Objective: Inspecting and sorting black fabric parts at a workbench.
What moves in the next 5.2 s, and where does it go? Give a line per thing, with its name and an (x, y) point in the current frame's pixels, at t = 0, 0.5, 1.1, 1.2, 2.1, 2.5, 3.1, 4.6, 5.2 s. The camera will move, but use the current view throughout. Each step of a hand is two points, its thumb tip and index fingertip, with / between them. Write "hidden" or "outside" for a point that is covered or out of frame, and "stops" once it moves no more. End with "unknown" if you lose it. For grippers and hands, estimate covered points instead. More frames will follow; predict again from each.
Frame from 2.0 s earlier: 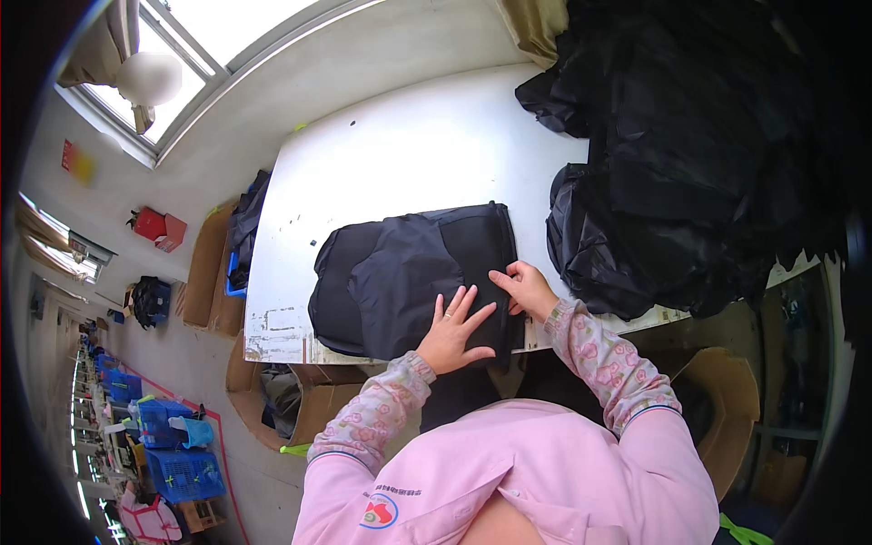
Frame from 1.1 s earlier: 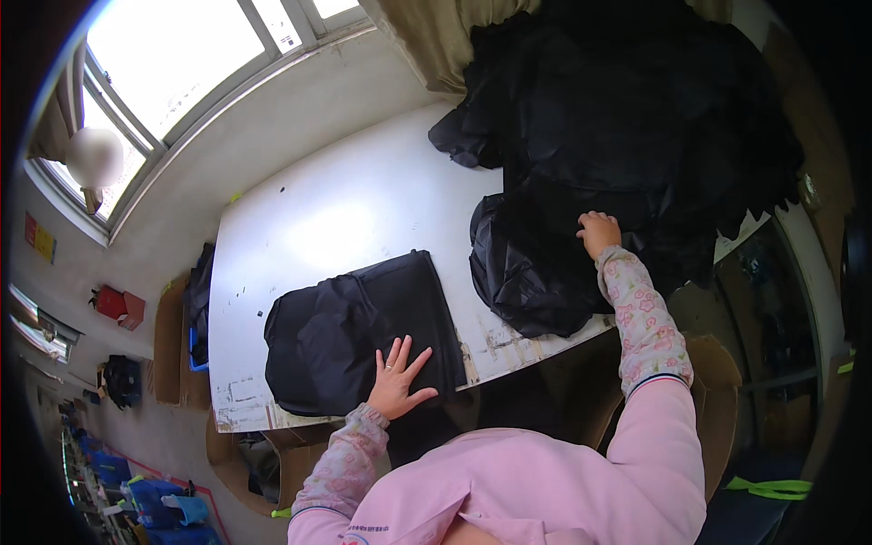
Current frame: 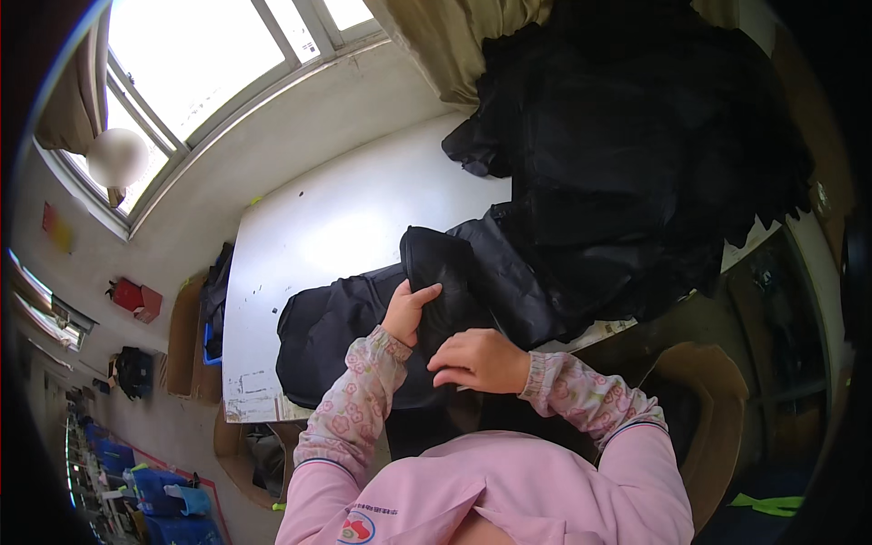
black fabric panel with mesh ends: (470, 290) (422, 311) (413, 297) (414, 308) (424, 298) (490, 337) (450, 323) (391, 275) (432, 305)
left hand: (439, 286)/(441, 276) (411, 310)/(391, 277) (360, 278)/(393, 253) (345, 265)/(377, 242) (377, 273)/(386, 251) (437, 403)/(469, 352) (396, 261)/(423, 252) (403, 399)/(432, 347) (339, 303)/(383, 294)
right hand: (444, 383)/(442, 370) (502, 322)/(503, 314) (434, 283)/(435, 280) (426, 297)/(430, 290) (455, 323)/(445, 314) (482, 221)/(484, 209) (463, 280)/(461, 253) (513, 80)/(493, 95) (491, 251)/(501, 243)

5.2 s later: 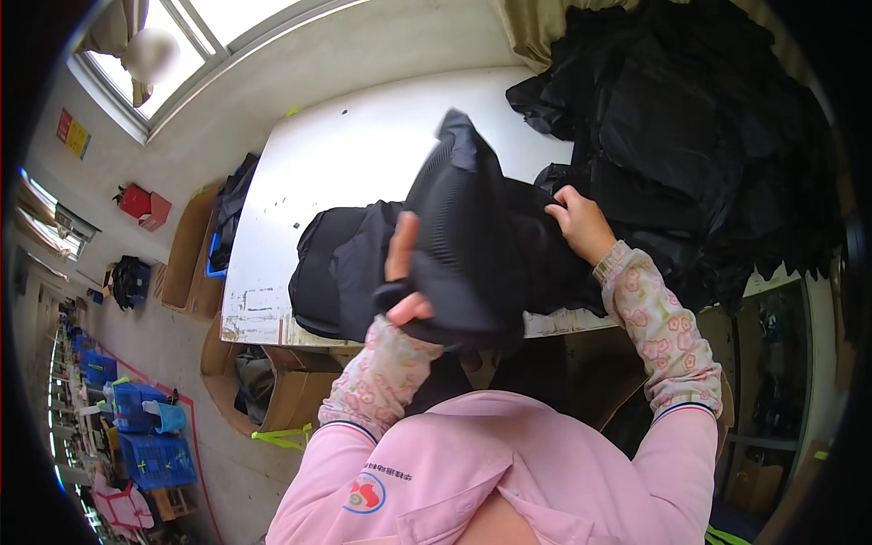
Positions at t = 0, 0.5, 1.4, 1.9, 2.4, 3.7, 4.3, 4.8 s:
black fabric panel with mesh ends: (490, 245) (488, 208) (524, 209) (320, 169) (391, 271) (406, 281) stops
black fabric panel with mesh ends: hidden hidden hidden hidden hidden (591, 208) (535, 162) (606, 249)
left hand: (395, 222)/(450, 221) (362, 188)/(350, 144) (410, 232)/(427, 273) (384, 251)/(418, 241) (303, 277)/(288, 263) (513, 209)/(518, 137) (513, 141)/(522, 125) (530, 263)/(540, 205)
right hand: (553, 207)/(562, 202) (584, 193)/(570, 165) (491, 62)/(467, 60) outside (478, 284)/(489, 267) (637, 156)/(621, 150) (557, 213)/(565, 192) (671, 84)/(665, 67)

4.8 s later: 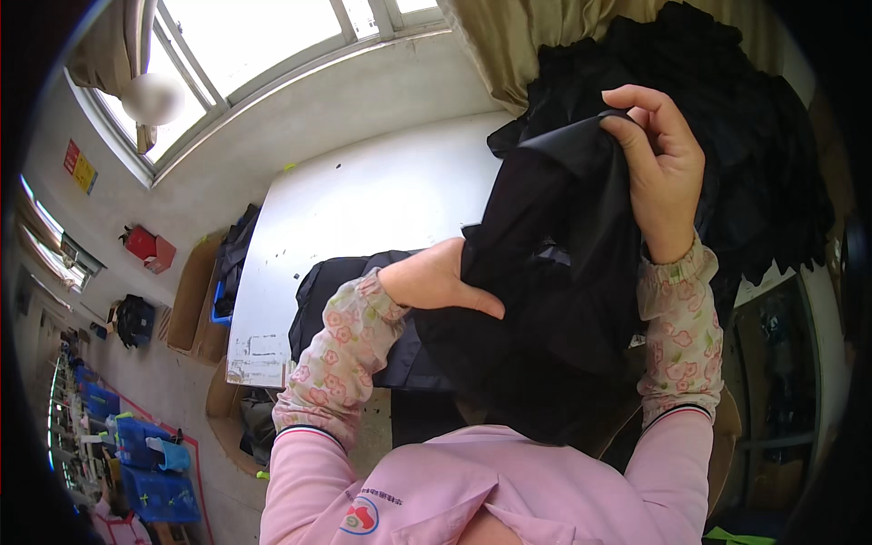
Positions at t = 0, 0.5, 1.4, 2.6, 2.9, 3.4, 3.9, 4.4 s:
black fabric panel with mesh ends: (552, 286) (486, 305) (520, 249) (467, 248) (437, 260) (390, 310) (382, 306) (382, 306)
black fabric panel with mesh ends: hidden hidden hidden hidden hidden (575, 245) (575, 245) (556, 246)
left hand: (496, 305)/(506, 251) (464, 250)/(487, 233) (435, 280)/(442, 273) (328, 264)/(340, 258) (331, 266)/(338, 258) (415, 335)/(407, 298) unknown
right hand: (609, 122)/(601, 107) (537, 220)/(541, 183) (552, 137)/(551, 136) (608, 199)/(592, 182) (528, 172)/(523, 108) (457, 320)/(470, 310) (480, 198)/(478, 203) (576, 277)/(580, 271)

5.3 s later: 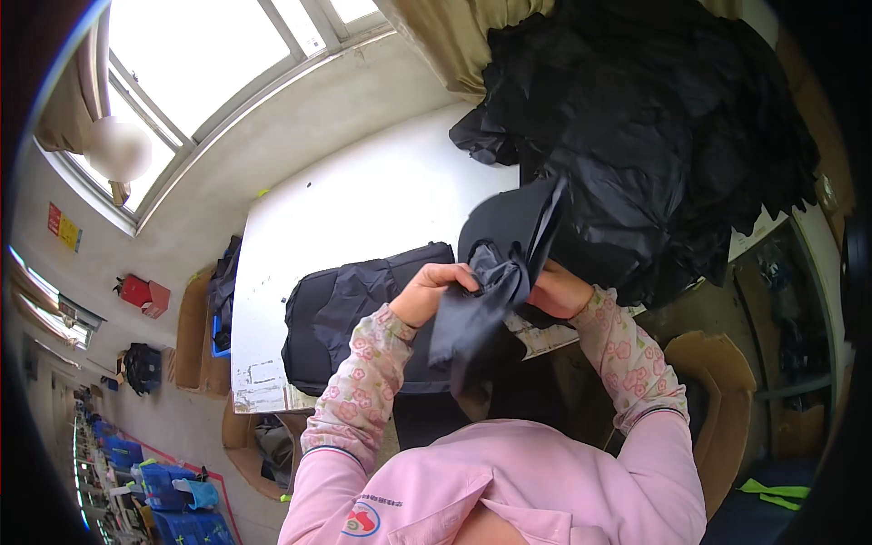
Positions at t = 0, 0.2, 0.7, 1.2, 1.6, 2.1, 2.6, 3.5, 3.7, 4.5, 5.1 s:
black fabric panel with mesh ends: (497, 272) (487, 276) (464, 279) (481, 315) (470, 319) (444, 306) (456, 303) (457, 263) (457, 285) (380, 324) (368, 324)
left hand: (454, 296)/(471, 289) (459, 311)/(482, 301) (474, 292)/(441, 223) (449, 333)/(461, 311) (413, 293)/(435, 271) (388, 249)/(411, 244) (379, 244)/(389, 263) (389, 294)/(429, 284) (322, 293)/(344, 287) (377, 328)/(364, 299) unknown
right hand: (521, 259)/(498, 262) (497, 263)/(485, 262) (479, 258)/(468, 243) (558, 207)/(554, 185) (528, 230)/(528, 193) (488, 291)/(493, 268) (518, 272)/(535, 250) (517, 214)/(530, 207) (576, 196)/(580, 195) (449, 320)/(460, 310) (483, 208)/(484, 222)

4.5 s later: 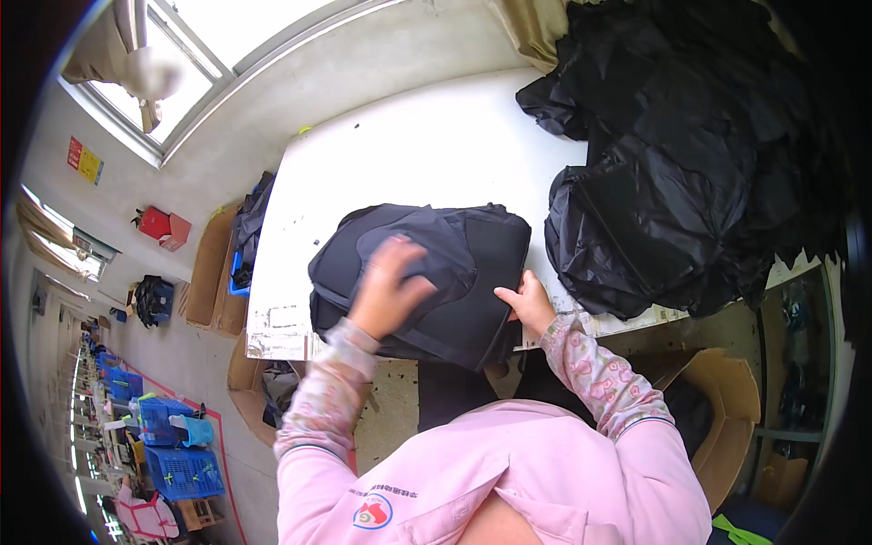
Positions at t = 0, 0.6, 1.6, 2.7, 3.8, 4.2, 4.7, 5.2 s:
black fabric panel with mesh ends: (422, 279) (409, 278) (408, 271) stops
black fabric panel with mesh ends: hidden hidden hidden (642, 218) (631, 211) (600, 198) (599, 243) (604, 286)
right hand: (498, 285)/(508, 277) (550, 176)/(547, 191) (504, 235)/(512, 227) (638, 246)/(642, 246) (716, 137)/(719, 112) (570, 233)/(578, 202) (656, 211)/(654, 189) (653, 156)/(660, 138)

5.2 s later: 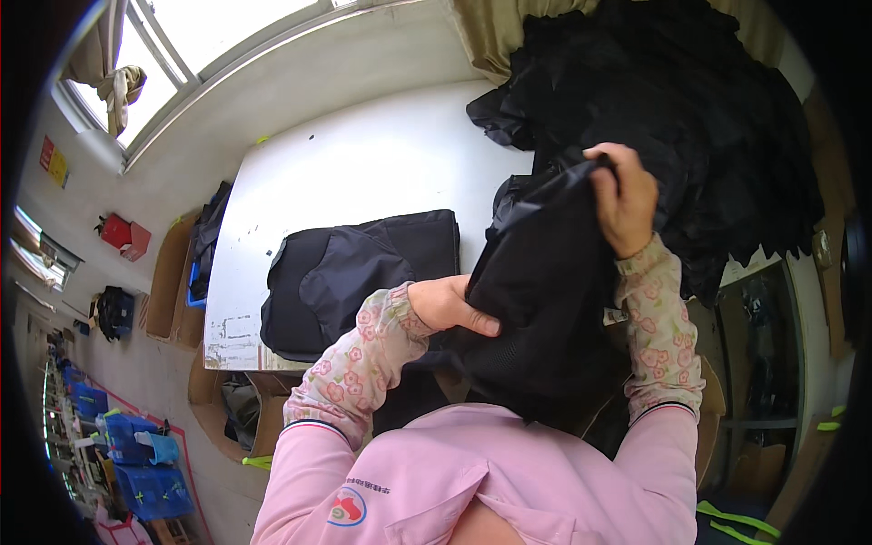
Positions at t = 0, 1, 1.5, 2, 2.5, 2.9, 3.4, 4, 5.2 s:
black fabric panel with mesh ends: (538, 293) (485, 287) (503, 289) (529, 194) (479, 298) (476, 230) (350, 277) (359, 288) (361, 278)
left hand: (503, 331)/(522, 304) (438, 185)/(455, 189) (419, 207)/(432, 223) (497, 300)/(506, 272) (370, 236)/(416, 239) (337, 225)/(348, 223) (242, 260)/(226, 247) unknown
right hand: (588, 165)/(595, 148) (547, 243)/(556, 210) (587, 208)/(596, 189) (669, 84)/(637, 80) (572, 232)/(586, 227) (601, 224)/(597, 201) (440, 273)/(448, 254) (444, 211)/(448, 215) (594, 255)/(591, 253)

